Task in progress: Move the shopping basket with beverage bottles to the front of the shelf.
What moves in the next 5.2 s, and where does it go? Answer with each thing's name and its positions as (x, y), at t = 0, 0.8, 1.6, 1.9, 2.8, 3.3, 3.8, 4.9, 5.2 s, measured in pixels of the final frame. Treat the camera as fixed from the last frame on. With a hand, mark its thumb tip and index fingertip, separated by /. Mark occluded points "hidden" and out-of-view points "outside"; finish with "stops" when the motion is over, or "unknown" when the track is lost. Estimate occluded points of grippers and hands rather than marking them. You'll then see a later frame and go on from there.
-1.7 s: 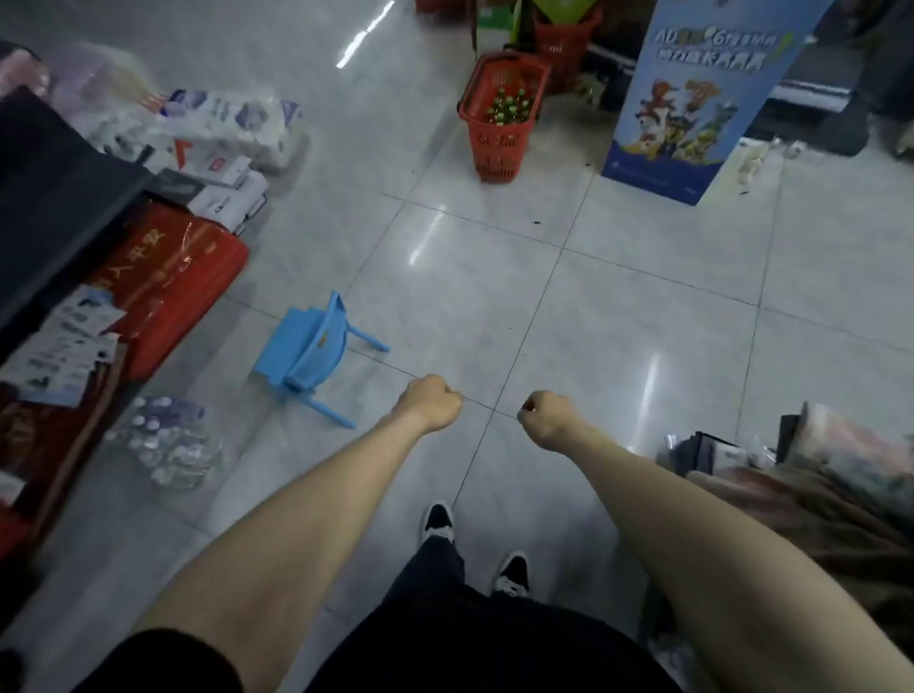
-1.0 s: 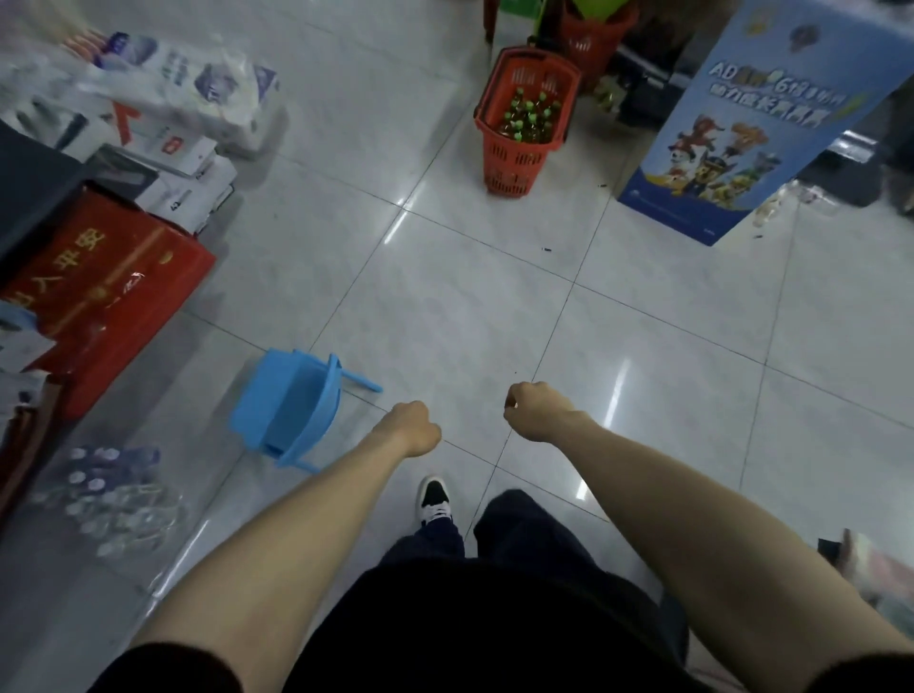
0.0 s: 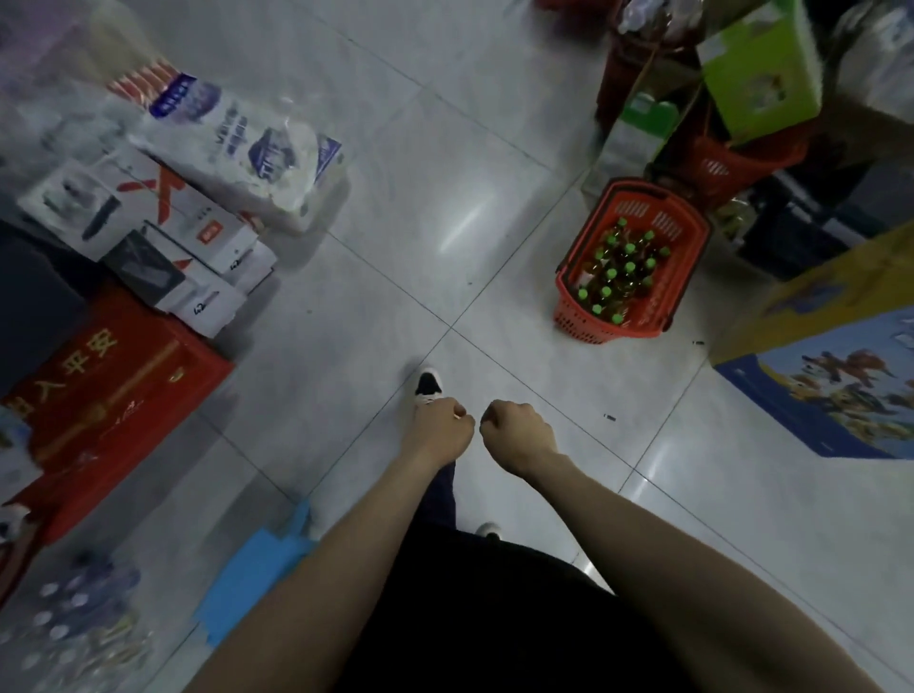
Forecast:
red shopping basket with clear bottles: (571, 4) (571, 4) (571, 4) (571, 4) (571, 4) (578, 4) (565, 42) outside outside
left hand: (461, 422)/(460, 439) (477, 46)/(481, 58) outside outside outside outside outside outside outside
right hand: (495, 423)/(489, 429) (508, 81)/(507, 91) outside outside outside outside outside outside outside

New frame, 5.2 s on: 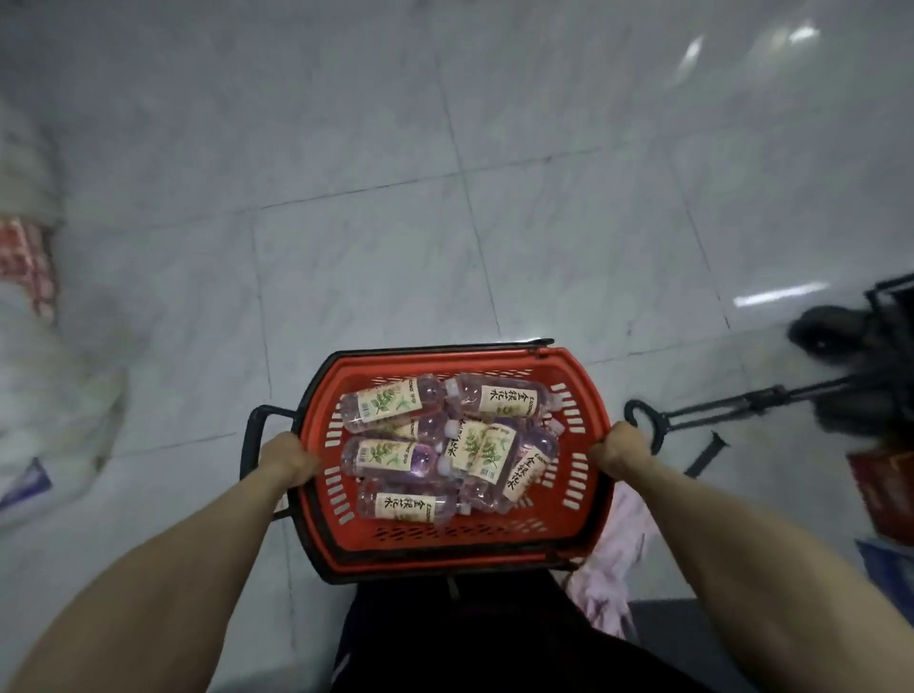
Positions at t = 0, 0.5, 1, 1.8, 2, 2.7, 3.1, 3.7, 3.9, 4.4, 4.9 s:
red shopping basket with clear bottles: (451, 462) (329, 490) (215, 532) outside outside outside outside outside outside outside outside
left hand: (328, 462)/(313, 460) (189, 618)/(176, 618) outside outside outside outside outside outside outside outside outside
right hand: (589, 449)/(603, 452) (384, 392)/(405, 380) (183, 419)/(196, 393) outside outside outside outside outside outside outside outside

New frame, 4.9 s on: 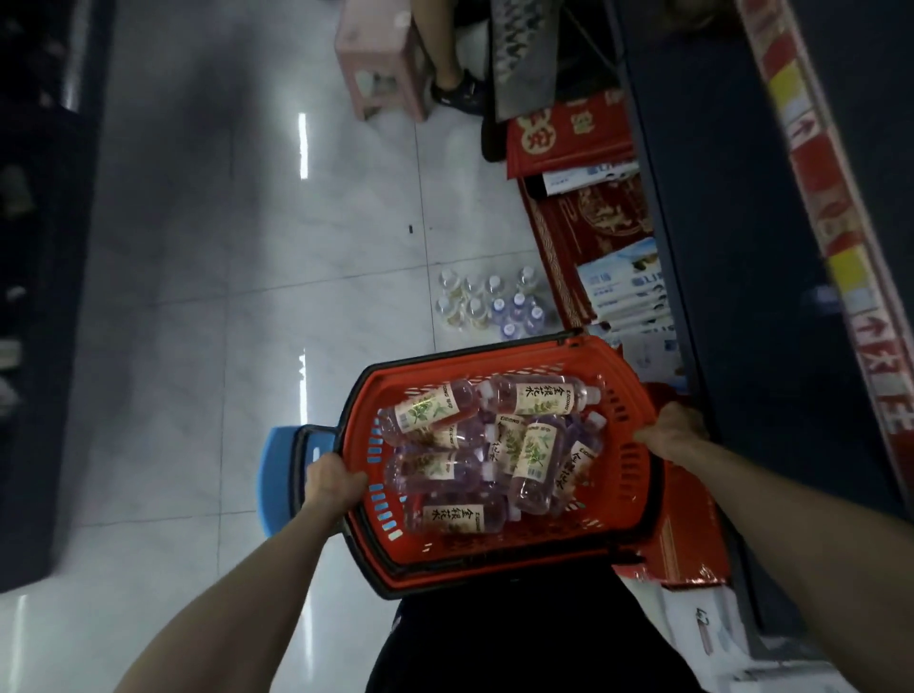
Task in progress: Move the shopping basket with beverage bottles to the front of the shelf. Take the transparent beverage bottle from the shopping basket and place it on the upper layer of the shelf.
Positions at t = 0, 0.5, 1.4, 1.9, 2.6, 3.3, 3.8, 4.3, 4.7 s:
red shopping basket with clear bottles: (498, 462) (510, 377) (501, 421) (523, 468) (545, 450) stops
clear beverage bottle with cream label: (428, 407) (428, 407) (428, 407) (428, 407) (428, 407) (428, 407) (584, 416) (555, 423) (514, 426)
left hand: (359, 478)/(348, 476) (392, 333)/(382, 331) (484, 322)/(480, 310) (521, 381)/(519, 370) (532, 370)/(538, 367) (563, 414)/(581, 403) (566, 419)/(592, 404) (561, 417)/(588, 405) (546, 420)/(576, 404)
right hand: (631, 437)/(650, 439) (640, 390)/(667, 406) (537, 553)/(528, 563) (542, 583)/(535, 593) (568, 551)/(562, 555) (548, 478)/(548, 475) (571, 460)/(564, 466) (557, 445)/(566, 449) (555, 461)/(551, 456)

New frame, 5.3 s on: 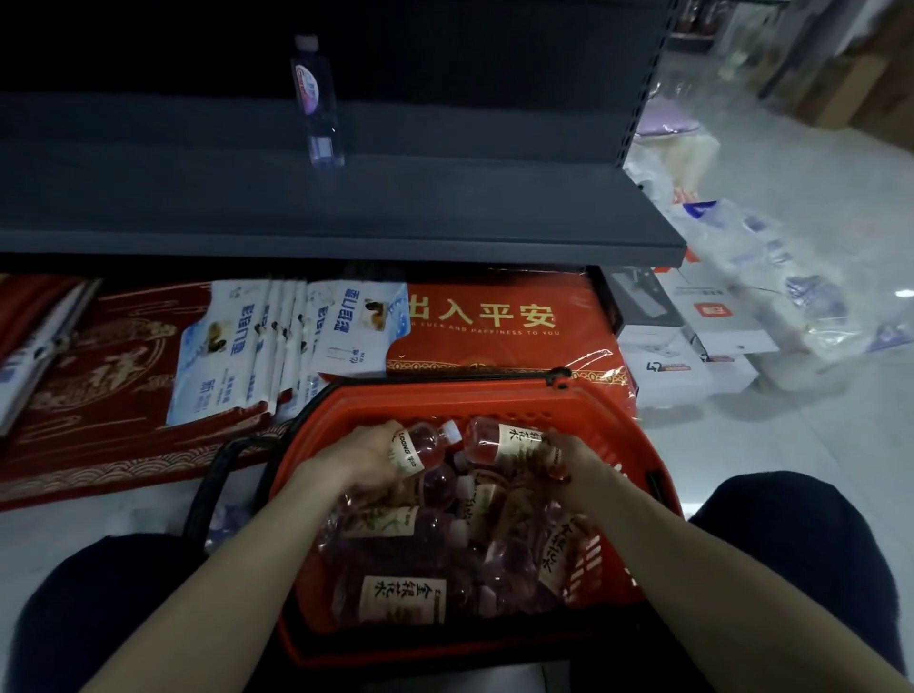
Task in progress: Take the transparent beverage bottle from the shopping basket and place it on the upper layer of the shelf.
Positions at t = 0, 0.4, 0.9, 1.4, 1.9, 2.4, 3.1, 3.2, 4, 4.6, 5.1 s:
clear beverage bottle with cream label: (406, 453) (390, 447) (398, 428) (398, 346) (345, 61) outside outside outside outside outside outside
clear beverage bottle with cream label: (514, 446) (495, 433) (488, 427) (479, 370) (474, 135) outside outside outside outside outside outside
left hand: (403, 487)/(409, 444) (391, 481)/(388, 438) (413, 463)/(395, 426) (446, 363)/(400, 327) (428, 78)/(354, 28) outside outside outside outside outside outside
right hand: (541, 437)/(546, 453) (488, 401)/(543, 444) (480, 410)/(509, 431) (461, 379)/(501, 333) (444, 134)/(490, 34) unknown

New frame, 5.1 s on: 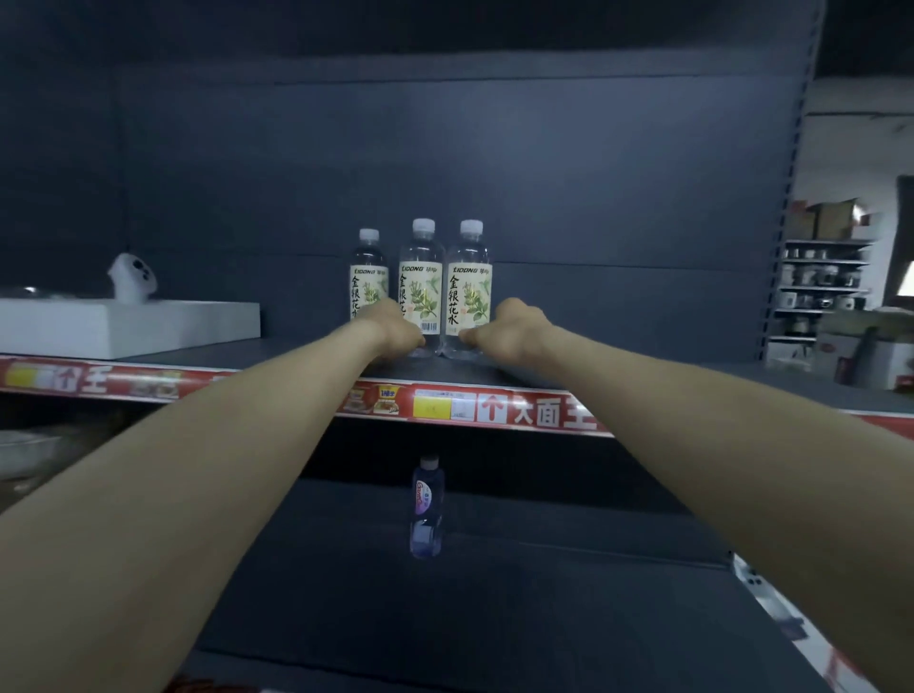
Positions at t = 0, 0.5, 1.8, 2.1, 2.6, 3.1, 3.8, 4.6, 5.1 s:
clear beverage bottle with cream label: hidden hidden outside outside outside outside outside (503, 287) (514, 299)
clear beverage bottle with cream label: hidden hidden outside outside outside outside outside (579, 291) (576, 302)
left hand: (419, 342)/(407, 341) (538, 528)/(530, 507) outside outside outside outside outside (583, 284)/(495, 241) (574, 299)/(492, 262)
right hand: (462, 330)/(483, 330) (542, 523)/(532, 506) outside outside outside outside outside (588, 310)/(603, 272) (572, 315)/(584, 297)

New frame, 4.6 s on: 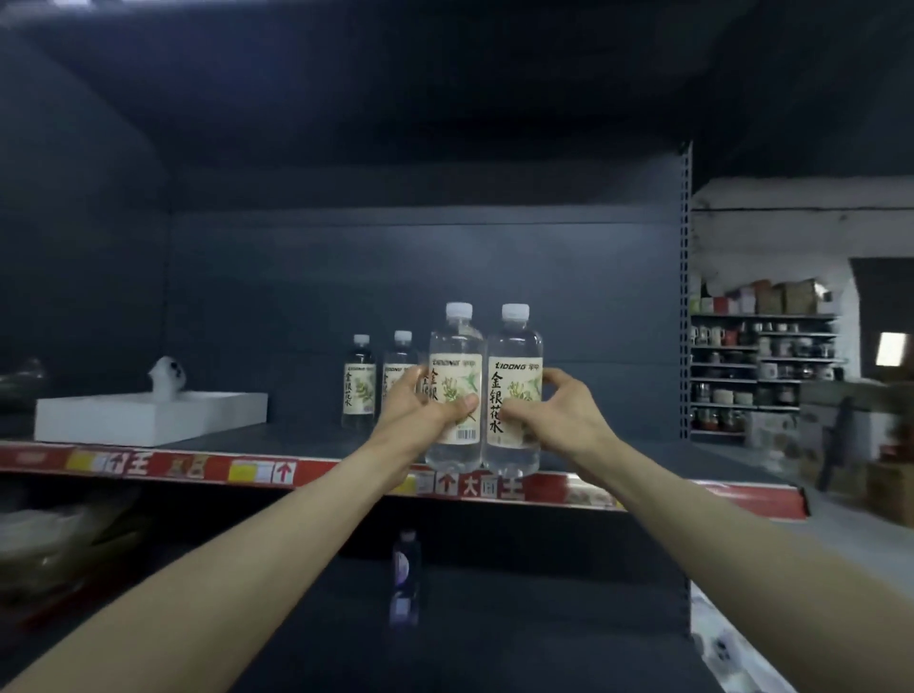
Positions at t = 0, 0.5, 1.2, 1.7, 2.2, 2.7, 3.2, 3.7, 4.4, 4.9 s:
clear beverage bottle with cream label: (456, 389) (471, 393) (474, 389) (475, 387) (473, 385) (474, 384) (474, 384) (474, 384) hidden hidden
left hand: (490, 398)/(442, 362) (503, 399)/(449, 369) (485, 439)/(460, 427) (480, 432)/(469, 432) (476, 434)/(459, 432) (476, 428)/(455, 431) (500, 441)/(491, 415) outside outside outside
right hand: (502, 412)/(518, 382) (504, 410)/(516, 395) (499, 440)/(529, 440) (502, 430)/(530, 430) (513, 426)/(542, 424) (504, 430)/(537, 435) (509, 437)/(518, 431) outside outside outside

